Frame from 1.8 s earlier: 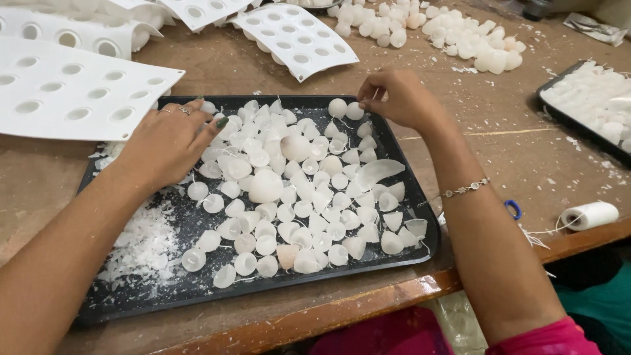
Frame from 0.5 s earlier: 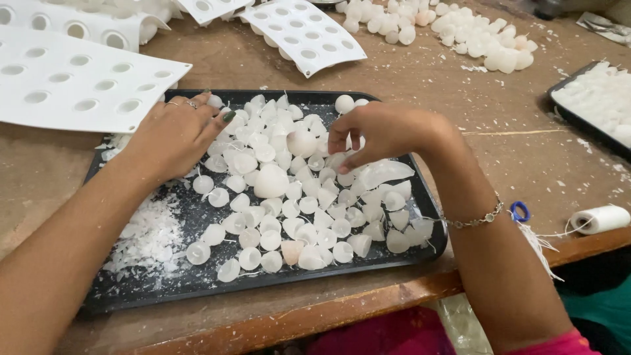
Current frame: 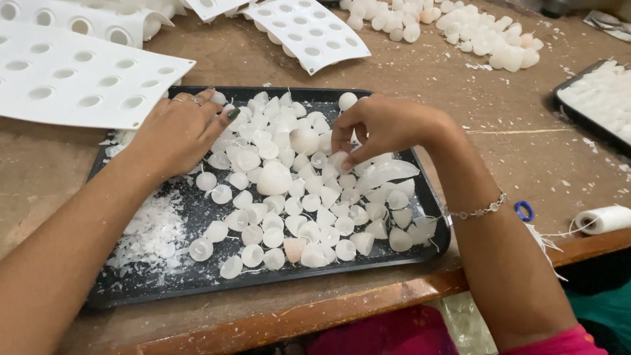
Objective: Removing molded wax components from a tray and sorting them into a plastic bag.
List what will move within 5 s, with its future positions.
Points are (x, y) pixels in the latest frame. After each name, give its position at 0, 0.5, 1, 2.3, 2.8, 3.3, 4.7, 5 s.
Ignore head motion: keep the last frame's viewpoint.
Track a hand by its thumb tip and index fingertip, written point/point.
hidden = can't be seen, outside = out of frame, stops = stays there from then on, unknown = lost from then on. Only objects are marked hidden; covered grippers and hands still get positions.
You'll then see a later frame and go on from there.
large pink-tipped wax dome: (305, 140) (305, 140) (305, 140) (311, 140) (337, 92) (359, 94) (370, 115) (363, 111)
small white wax cone: (363, 103) (363, 103) (345, 102) hidden hidden (340, 105) stops
small white wax cone: (347, 101) (347, 101) (323, 105) hidden (319, 105) stops
small white wax cone: (340, 161) (372, 118) hidden (359, 108) stops
left hand: (227, 116)/(216, 109) (225, 117)/(215, 111) (226, 118)/(215, 113) (235, 104)/(222, 71) unknown
right hand: (347, 172)/(341, 153) (378, 125)/(377, 108) (329, 108)/(326, 95) (322, 159)/(301, 123) (328, 113)/(339, 71) (353, 116)/(357, 87) (369, 137)/(366, 109) (365, 128)/(363, 99)

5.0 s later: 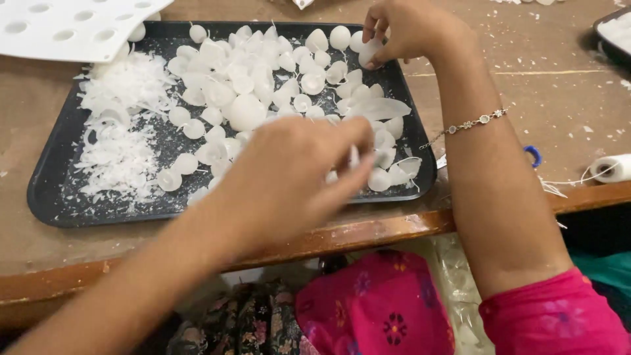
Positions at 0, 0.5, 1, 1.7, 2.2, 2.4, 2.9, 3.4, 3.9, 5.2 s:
crescent-shaped wax piece: (380, 109) (380, 109) (380, 109) (382, 73) (323, 37) (310, 38) (304, 44) (303, 44) (301, 44) (247, 3)
left hand: (372, 164)/(358, 164) (320, 93)/(320, 61) (309, 75)/(308, 53) (336, 50)/(337, 43) (296, 16)/(298, 17) (298, 23)/(298, 19) (307, 43)/(307, 33) (307, 42)/(306, 34) (307, 46)/(307, 35) outside
right hand: (372, 70)/(373, 37) (348, 48)/(342, 40) (354, 61)/(340, 61) (394, 75)/(380, 70) (350, 50)/(347, 52) (341, 42)/(340, 46) (330, 36)/(323, 35) (326, 37)/(320, 31) (325, 41)/(322, 35) (324, 59)/(304, 38)

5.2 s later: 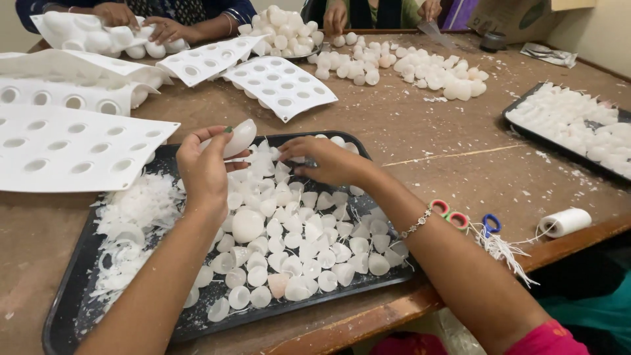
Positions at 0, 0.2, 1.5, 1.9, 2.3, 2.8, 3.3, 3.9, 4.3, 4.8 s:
crescent-shaped wax piece: (233, 141) (241, 144) (265, 166) (263, 167) (265, 165) (263, 164) (225, 142) (237, 146) (255, 157) (283, 173)
large white wax dome: (247, 226) (247, 226) (247, 226) (247, 226) (247, 226) (247, 226) (241, 230) (306, 145) (304, 154) (309, 153)
small white wax cone: (298, 158) (304, 161) (321, 144) (327, 147) (321, 146) (322, 149) stops
left hand: (224, 134)/(222, 130) (234, 138)/(230, 135) (267, 159)/(262, 158) (267, 158)/(262, 158) (267, 158)/(263, 156) (265, 156)/(261, 155) (220, 134)/(219, 131) (235, 136)/(233, 133) (256, 150)/(252, 148) (286, 171)/(279, 170)
right hand: (297, 169)/(279, 155) (302, 179)/(283, 163) (315, 157)/(314, 145) (323, 157)/(321, 147) (308, 150)/(303, 141) (307, 153)/(282, 140) (248, 254)/(231, 218) (303, 156)/(301, 132) (310, 165)/(305, 141) (396, 129)/(423, 92)

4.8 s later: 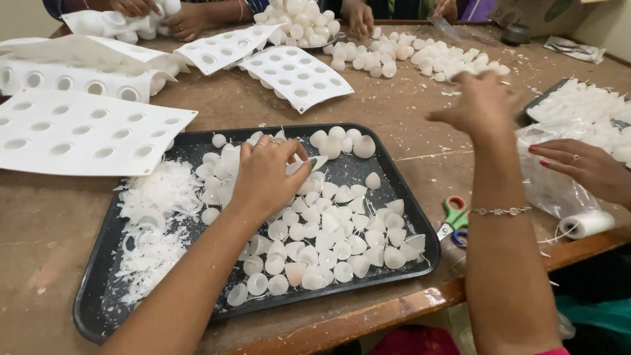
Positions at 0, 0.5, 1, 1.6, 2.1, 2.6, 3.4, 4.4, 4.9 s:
clear zip plastic bag: (557, 173) (549, 171) (350, 117) (262, 130) (239, 157) (264, 231) (261, 224) hidden hidden
left hand: (309, 164)/(301, 163) (310, 162)/(307, 164) (307, 131)/(295, 113) (224, 109)/(220, 104) (204, 100)/(203, 99) (265, 126)/(273, 121) (287, 168)/(292, 160) (270, 264)/(228, 204) (101, 296)/(26, 226)
right hand: (421, 123)/(450, 85) (486, 153)/(507, 145) (397, 92)/(371, 81) (380, 98)/(360, 82) (364, 175)/(348, 161) (327, 118)/(324, 120) (343, 126)/(340, 123) (256, 231)/(255, 211) (92, 314)/(80, 259)

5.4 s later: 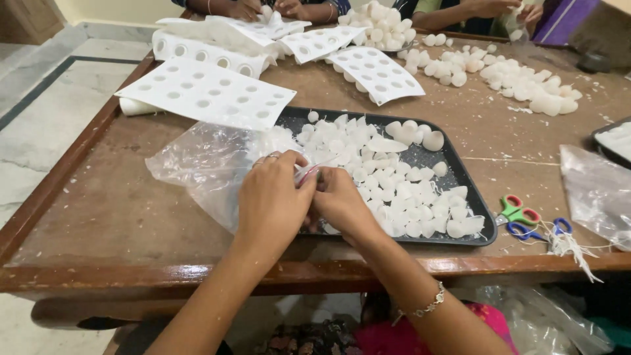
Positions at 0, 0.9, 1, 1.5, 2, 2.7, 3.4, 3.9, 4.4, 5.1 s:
clear zip plastic bag: (222, 170) (200, 180) (195, 174) (191, 176) (203, 178) (206, 187) (175, 189) (171, 191) (174, 188) (164, 190)
handful of small wax cones: hidden (324, 180) (324, 180) (314, 187) (347, 149) (316, 154) hidden hidden hidden hidden
handful of small wax cones: hidden hidden hidden hidden hidden hidden (330, 168) (330, 168) (320, 166) (332, 143)
left hand: (311, 176)/(299, 167) (293, 191)/(299, 165) (294, 200)/(294, 161) (276, 193)/(288, 162) (300, 192)/(294, 143) (304, 178)/(290, 134) (268, 173)/(270, 137) (269, 173)/(275, 140) (267, 171)/(276, 147) (259, 169)/(267, 144)
right hand: (299, 193)/(297, 192) (328, 171)/(343, 147) (305, 200)/(316, 155) (305, 204)/(305, 176) (335, 144)/(332, 137) (333, 131)/(311, 132) (357, 137)/(343, 131) (332, 169)/(328, 158) (313, 175)/(307, 161) (325, 126)/(321, 135)

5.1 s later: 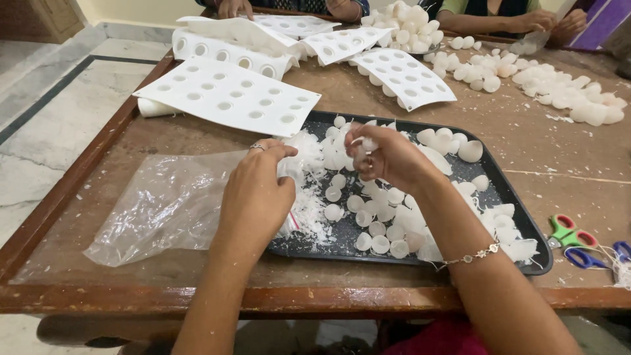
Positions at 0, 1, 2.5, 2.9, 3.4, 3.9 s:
clear zip plastic bag: (177, 205) (198, 193) (226, 170) (199, 200) (200, 206) (202, 201)
handful of small wax cones: (363, 153) (304, 151) hidden hidden hidden hidden
few small wax cones: (334, 202) (334, 202) (334, 202) (334, 211) (341, 170) hidden
left hand: (281, 182)/(291, 153) (315, 186)/(290, 130) (211, 146)/(241, 86) (278, 156)/(286, 94) (301, 183)/(287, 132) (316, 193)/(282, 116)
right hand: (354, 134)/(348, 144) (307, 154)/(297, 131) (283, 151)/(287, 139) (330, 217)/(326, 203) (333, 185)/(329, 169) (306, 157)/(294, 139)

